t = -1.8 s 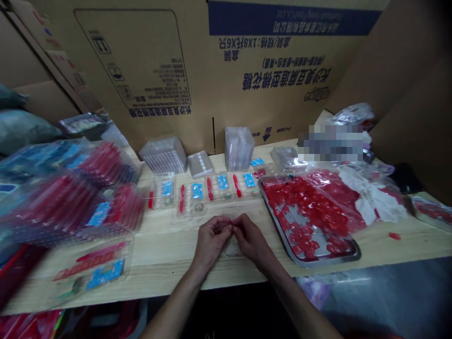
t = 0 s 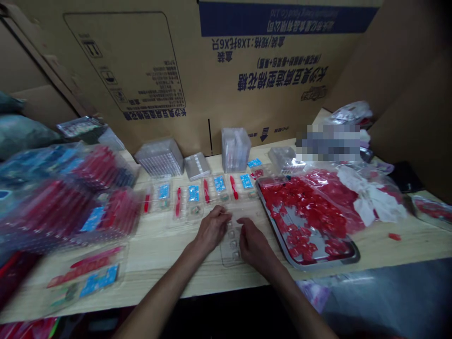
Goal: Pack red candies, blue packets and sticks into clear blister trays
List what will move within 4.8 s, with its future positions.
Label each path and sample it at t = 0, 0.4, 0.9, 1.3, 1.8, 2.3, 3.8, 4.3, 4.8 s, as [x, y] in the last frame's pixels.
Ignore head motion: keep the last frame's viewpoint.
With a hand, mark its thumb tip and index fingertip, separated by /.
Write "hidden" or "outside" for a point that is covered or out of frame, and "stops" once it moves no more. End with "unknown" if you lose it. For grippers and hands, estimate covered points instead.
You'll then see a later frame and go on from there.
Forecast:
clear blister tray for red candies: [231, 242] [226, 251] [226, 251] [226, 251] [226, 251] hidden [224, 244] [227, 241] [227, 247]
left hand: [227, 220]/[234, 221] [239, 232]/[239, 230] [230, 230]/[227, 228] [224, 224]/[222, 219] [226, 224]/[225, 220] [225, 235]/[228, 222] [218, 223]/[224, 221] [222, 227]/[230, 223] [233, 233]/[235, 227]
right hand: [244, 238]/[237, 223] [231, 240]/[232, 210] [227, 234]/[230, 235] [229, 230]/[229, 226] [227, 231]/[225, 232] [228, 232]/[226, 234] [239, 251]/[230, 245] [240, 246]/[233, 230] [234, 236]/[232, 231]

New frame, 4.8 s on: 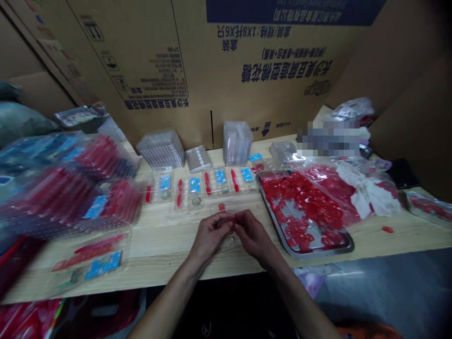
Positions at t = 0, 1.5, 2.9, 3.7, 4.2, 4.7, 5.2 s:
clear blister tray for red candies: [228, 235] [229, 233] [239, 226] [239, 226] [221, 229] stops
small red candy: [232, 222] [227, 222] hidden hidden [220, 223] stops
left hand: [235, 221]/[236, 217] [227, 222]/[234, 223] [238, 209]/[237, 203] [221, 217]/[224, 214] [221, 231]/[228, 232] [219, 238]/[228, 231] [226, 226]/[224, 216]
right hand: [234, 226]/[233, 220] [240, 246]/[227, 235] [247, 210]/[245, 206] [242, 229]/[222, 221] [235, 235]/[226, 225] [237, 232]/[229, 220] [227, 228]/[223, 222]

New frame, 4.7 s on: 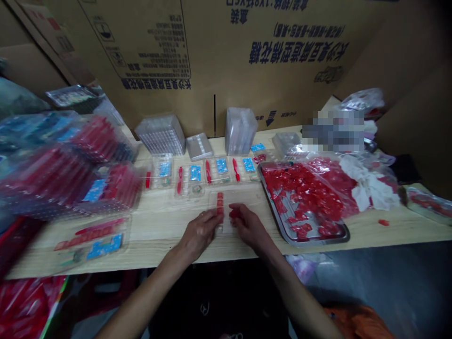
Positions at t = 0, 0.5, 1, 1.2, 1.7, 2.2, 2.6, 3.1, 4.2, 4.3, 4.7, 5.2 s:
clear blister tray for red candies: [222, 213] [222, 213] [222, 213] [222, 213] [222, 213] [221, 214] [214, 233] [220, 242] [190, 198] [190, 198] [182, 204] [184, 204]
clear tray with red stick and blue packet: [190, 179] [190, 179] [190, 179] [190, 179] [190, 179] [190, 179] [190, 179] [190, 179] [190, 179] [190, 179] [188, 200] [189, 202]
empty clear blister insert: hidden hidden hidden hidden hidden hidden hidden hidden [133, 165] [138, 158] [155, 131] [155, 131]
small red candy: [220, 195] [220, 195] [220, 195] [220, 195] [220, 195] [220, 195] [212, 213] [224, 219] [189, 181] [188, 183] hidden hidden
small red candy: [220, 202] [220, 202] [220, 202] [220, 202] [220, 202] [220, 202] [210, 222] [220, 230] [187, 188] [186, 190] hidden hidden
small red candy: [220, 211] [220, 211] [220, 211] [220, 211] [220, 211] [220, 211] [212, 232] [220, 239] [189, 196] [189, 197] hidden hidden
left hand: [219, 225]/[227, 219] [227, 214]/[224, 204] [222, 211]/[221, 206] [222, 214]/[223, 206] [219, 215]/[218, 211] [222, 233]/[230, 234] [218, 275]/[223, 249] [174, 197]/[167, 189] [99, 190]/[77, 172] unknown
right hand: [236, 220]/[229, 208] [227, 216]/[223, 210] [223, 219]/[222, 215] [224, 217]/[223, 216] [228, 218]/[223, 212] [233, 222]/[225, 221] [245, 249]/[223, 233] [242, 257]/[233, 259] [196, 174]/[196, 172] [194, 178]/[194, 171] [195, 204]/[192, 190] [194, 205]/[194, 190]

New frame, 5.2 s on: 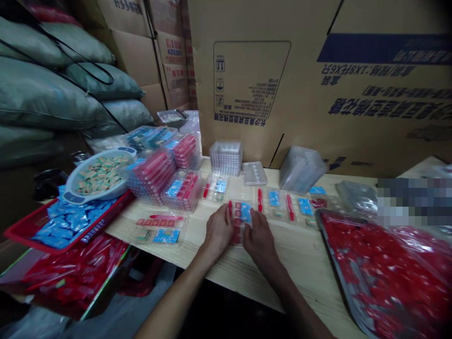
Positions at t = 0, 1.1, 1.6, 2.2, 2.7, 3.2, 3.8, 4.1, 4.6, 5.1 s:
clear blister tray for red candies: [239, 220] [195, 249] [165, 237] [225, 229] [232, 232] [234, 235] [232, 225] [233, 226] [166, 224] [162, 226]
clear tray with red stick and blue packet: [242, 220] [202, 250] [169, 244] [227, 237] [233, 236] [234, 239] [233, 234] [234, 235] [164, 234] [163, 234]
filled tray with red candies, stick and blue packets: [160, 229] [160, 229] [160, 229] [160, 229] [160, 229] [160, 229] [160, 229] [160, 229] [163, 236] [166, 238]
left hand: [228, 212]/[230, 205] [191, 245]/[193, 228] [139, 241]/[127, 231] [202, 225]/[204, 220] [210, 222]/[210, 216] [232, 269]/[229, 232] [230, 263]/[226, 227] [229, 265]/[225, 233] [145, 260]/[157, 228] [146, 232]/[140, 222]
right hand: [248, 225]/[249, 210] [217, 240]/[217, 222] [183, 243]/[183, 240] [243, 241]/[243, 228] [250, 231]/[247, 222] [250, 236]/[249, 227] [248, 227]/[243, 218] [245, 232]/[244, 222] [179, 237]/[180, 221] [181, 234]/[177, 235]

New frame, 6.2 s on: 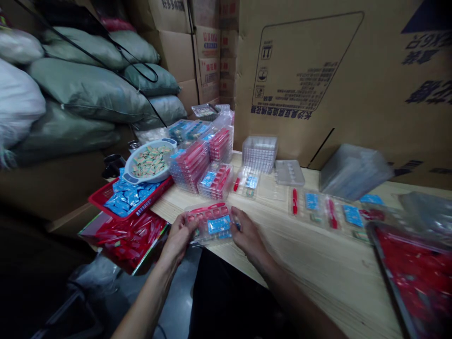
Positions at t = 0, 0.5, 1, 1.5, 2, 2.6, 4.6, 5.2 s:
clear blister tray for red candies: [210, 215] [221, 208] [224, 209] [233, 214] [242, 217] [252, 223] [269, 237] [246, 196]
clear tray with red stick and blue packet: [213, 223] [223, 216] [225, 218] [235, 222] [246, 225] [258, 224] [266, 235] [240, 194]
filled tray with red candies, stick and blue packets: [213, 227] [223, 222] [225, 223] [236, 227] [247, 230] [258, 229] [268, 241] [240, 198]
right hand: [231, 225]/[228, 209] [237, 211]/[235, 194] unknown

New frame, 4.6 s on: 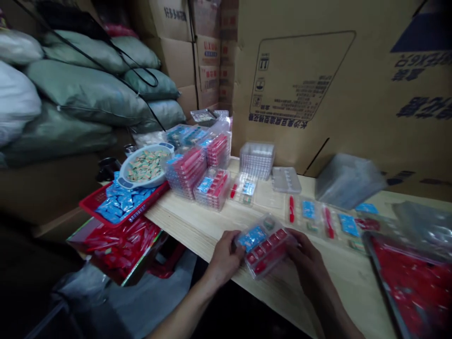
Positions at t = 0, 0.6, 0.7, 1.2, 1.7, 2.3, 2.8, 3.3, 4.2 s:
clear blister tray for red candies: [266, 248] [243, 204] [236, 198] [217, 183] [210, 184] [218, 173] stops
clear tray with red stick and blue packet: [263, 246] [237, 202] [231, 196] [212, 183] [205, 182] [214, 173] stops
filled tray with red candies, stick and blue packets: [265, 251] [237, 207] [231, 201] [212, 187] hidden hidden hidden hidden hidden
clear tray with red stick and blue packet: [244, 189] [244, 189] [244, 189] [244, 189] [244, 189] [244, 189] [244, 189] [251, 194] [272, 199]
left hand: [244, 249]/[245, 236] [220, 215]/[210, 207] [216, 212]/[205, 205] [206, 200]/[198, 194] [208, 204]/[201, 189] [205, 191]/[208, 175] [227, 198]/[223, 176] [259, 202]/[253, 195] [298, 240]/[304, 263]
right hand: [287, 241]/[283, 231] [261, 197]/[261, 189] [252, 188]/[252, 181] [219, 169]/[222, 165] [212, 174]/[211, 164] [249, 162]/[244, 159] [289, 243]/[280, 235] [297, 251]/[285, 241] [344, 268]/[334, 237]

